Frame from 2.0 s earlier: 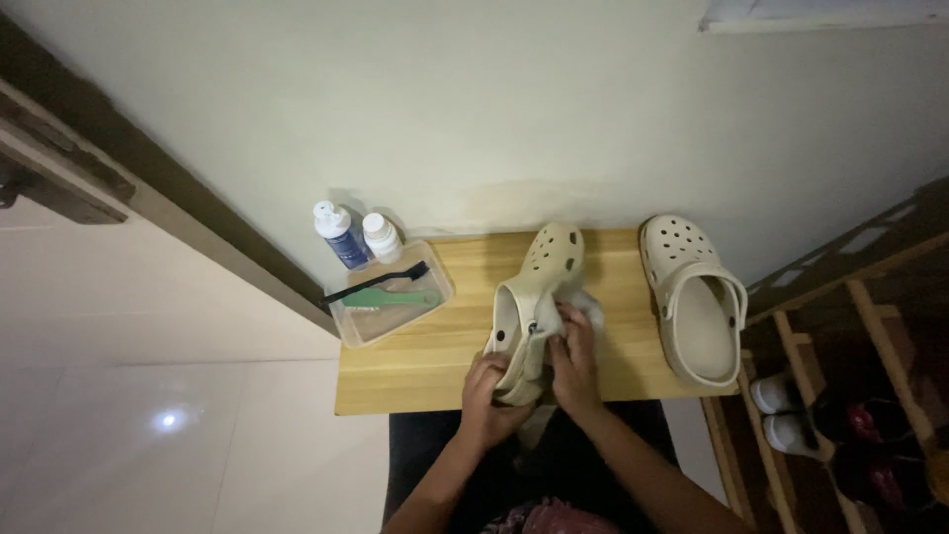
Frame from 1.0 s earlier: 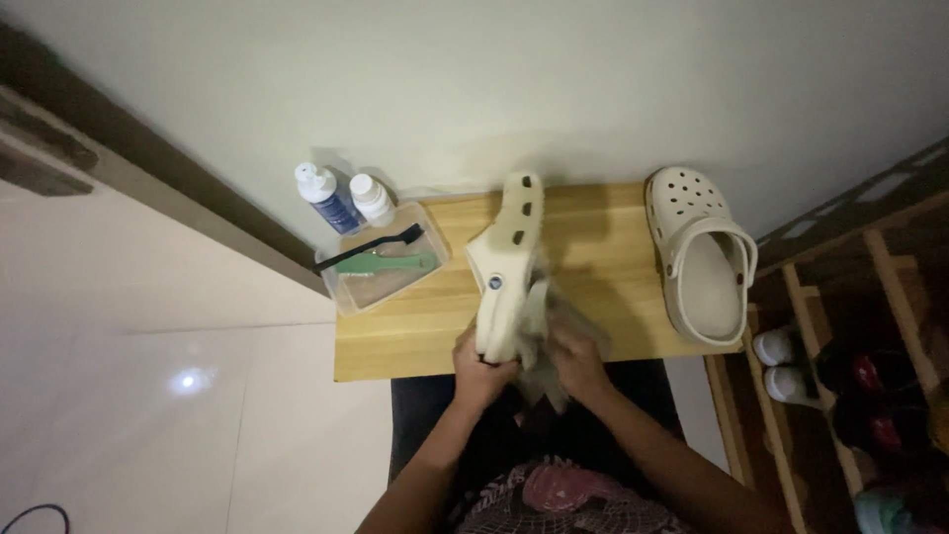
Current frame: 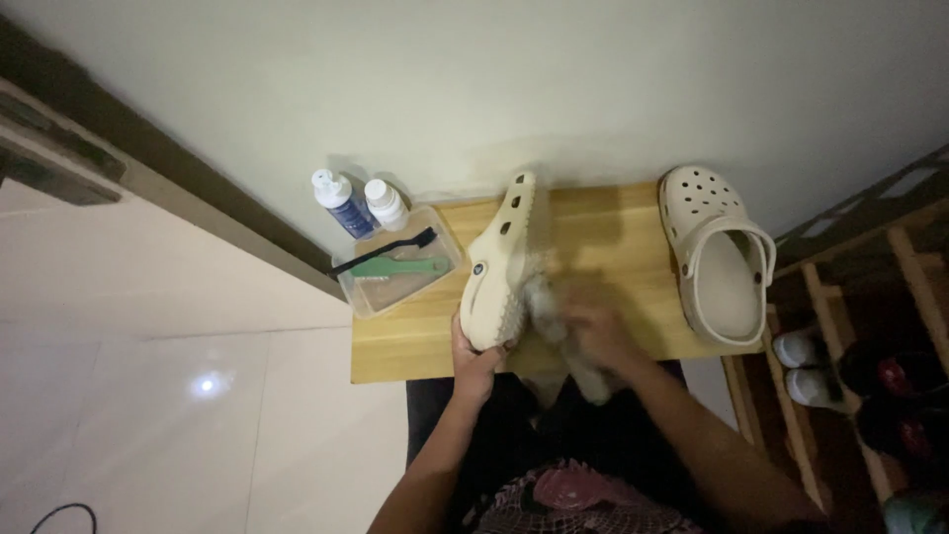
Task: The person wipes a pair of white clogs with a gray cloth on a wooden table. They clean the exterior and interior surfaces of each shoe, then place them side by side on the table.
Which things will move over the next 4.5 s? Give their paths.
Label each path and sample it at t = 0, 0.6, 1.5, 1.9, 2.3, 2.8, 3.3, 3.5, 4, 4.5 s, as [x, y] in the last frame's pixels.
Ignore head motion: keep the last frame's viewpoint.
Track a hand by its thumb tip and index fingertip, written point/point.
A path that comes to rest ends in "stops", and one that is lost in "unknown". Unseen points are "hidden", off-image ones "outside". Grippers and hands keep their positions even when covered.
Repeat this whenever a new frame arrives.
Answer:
white clog: [500, 264] [494, 260] [503, 254] [506, 256] [510, 254] [523, 258] [528, 274] [529, 272] [537, 275] [543, 280]
gray cloth: [560, 334] [538, 350] [593, 325] [564, 252] [565, 291] [593, 360] [545, 264] [554, 259] [799, 425] [760, 349]
left hand: [502, 347]/[473, 303] [505, 344]/[474, 303] [494, 335]/[467, 287] [495, 337]/[470, 285] [500, 333]/[474, 281] [524, 341]/[504, 303] [559, 345]/[557, 329] [561, 347]/[555, 330] [550, 373]/[551, 341] [556, 277]/[557, 260]
right hand: [578, 320]/[556, 311] [540, 347]/[516, 328] [599, 277]/[585, 277] [571, 221]/[557, 190] [561, 268]/[557, 243] [600, 330]/[600, 298] [530, 262]/[532, 229] [553, 253]/[558, 229] [775, 376]/[760, 388] [732, 281]/[747, 282]

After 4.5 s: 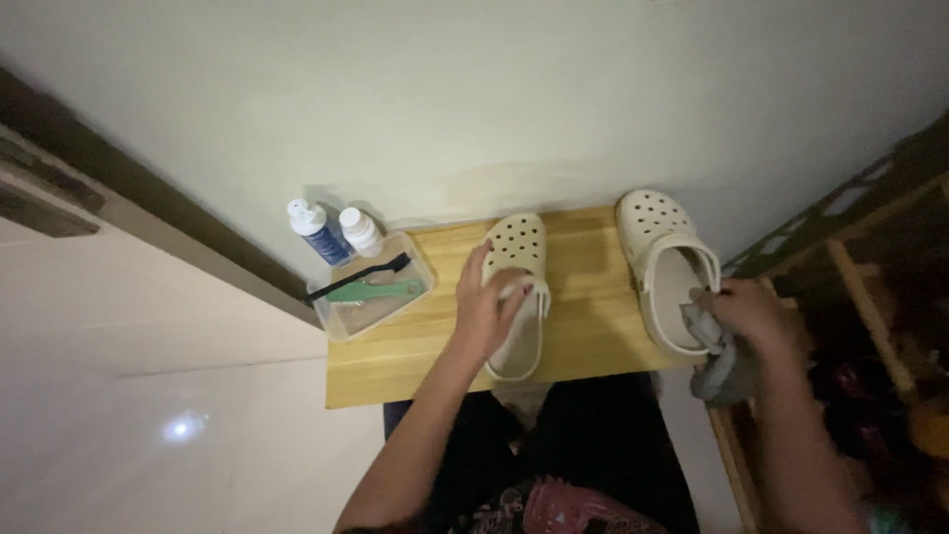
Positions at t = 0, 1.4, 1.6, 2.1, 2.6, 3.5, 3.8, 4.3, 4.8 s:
white clog: [516, 294] [498, 282] stops
white clog: [669, 271] [573, 292] stops
gray cloth: [721, 353] [631, 295] [608, 313] [567, 310] [584, 322] [722, 353] [705, 303] [623, 323] [635, 292]
left hand: [527, 290]/[527, 275] [603, 287]/[607, 267] [597, 278]/[588, 294] [539, 239]/[549, 237] [580, 287]/[620, 235] [561, 283]/[574, 257] [563, 279]/[565, 258] [556, 295]/[569, 263] [546, 298]/[571, 265]
right hand: [690, 290]/[705, 291] [644, 264]/[639, 273] [655, 274]/[642, 263] [630, 275]/[610, 267] [617, 323]/[645, 256] [808, 320]/[776, 283] [722, 244]/[734, 234] [609, 264]/[606, 242] [623, 249]/[595, 230]

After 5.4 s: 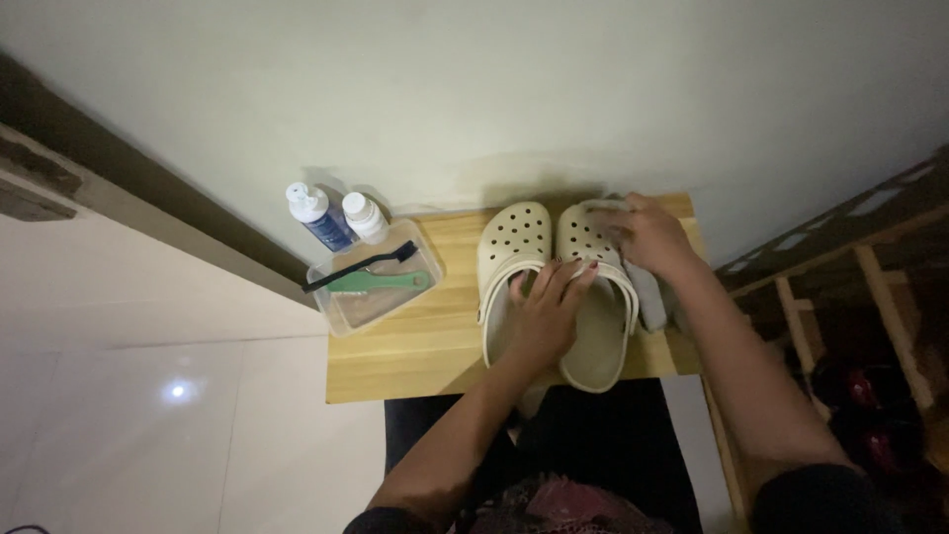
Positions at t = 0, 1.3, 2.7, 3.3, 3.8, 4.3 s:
left hand: [564, 296]/[593, 268] [567, 294]/[555, 253] stops
right hand: [621, 233]/[600, 221] [597, 228]/[575, 228] [599, 227]/[591, 207] [612, 220]/[594, 211] [612, 208]/[597, 200] [624, 207]/[614, 198]

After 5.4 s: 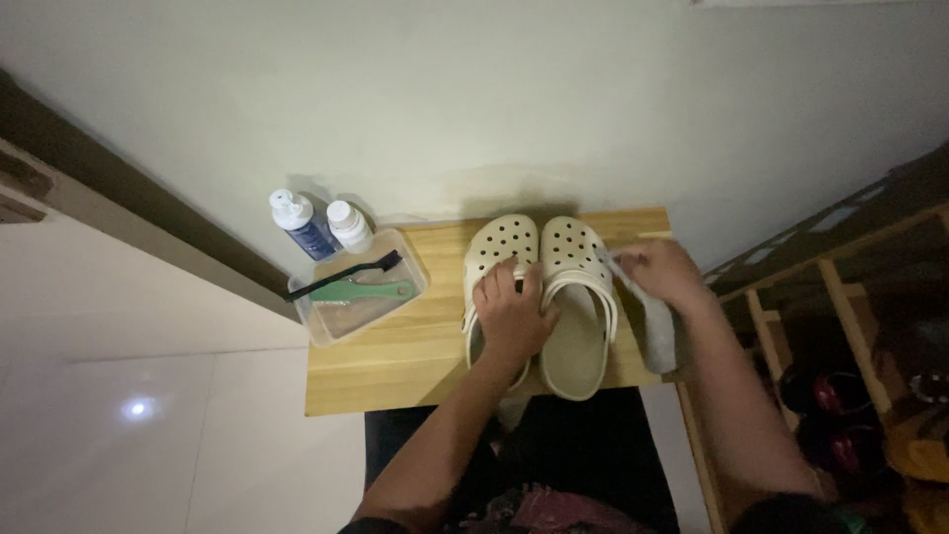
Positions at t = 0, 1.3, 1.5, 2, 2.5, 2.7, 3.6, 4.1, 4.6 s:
gray cloth: [652, 314] [656, 317] [626, 316] [651, 315] [672, 388] [640, 319] [622, 345] [646, 355] [650, 413]
right hand: [628, 262]/[615, 254] [629, 275]/[614, 259] [610, 261]/[599, 241] [637, 258]/[624, 261] [649, 339]/[625, 323] [642, 259]/[630, 247] [611, 280]/[602, 273] [635, 289]/[627, 279] [636, 356]/[619, 350]

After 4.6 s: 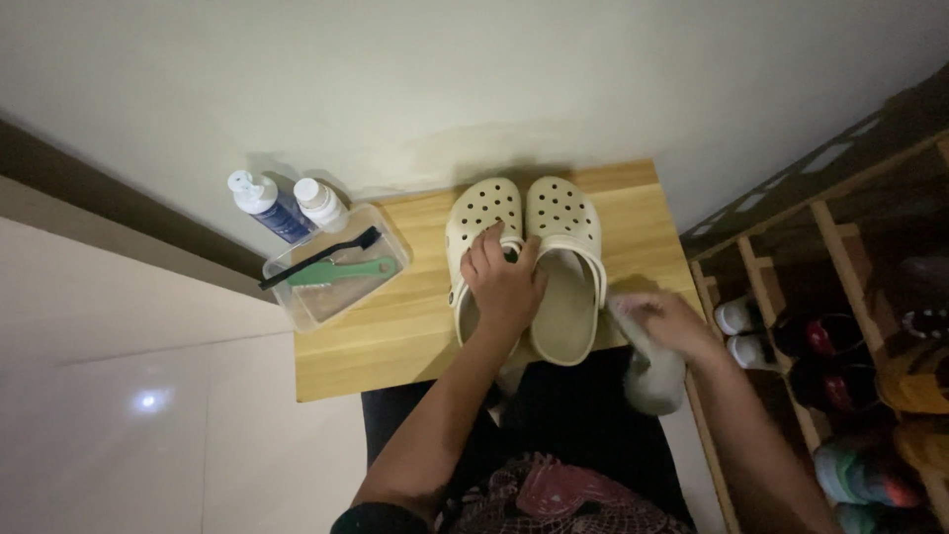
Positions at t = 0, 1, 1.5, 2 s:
gray cloth: [651, 363] [646, 320] [611, 296] [638, 277]
left hand: [538, 257]/[532, 240] [538, 260]/[536, 267] [540, 278]/[539, 233] [528, 280]/[512, 222]
right hand: [634, 309]/[617, 304] [647, 256]/[639, 237] [591, 238]/[577, 224] [612, 216]/[596, 205]

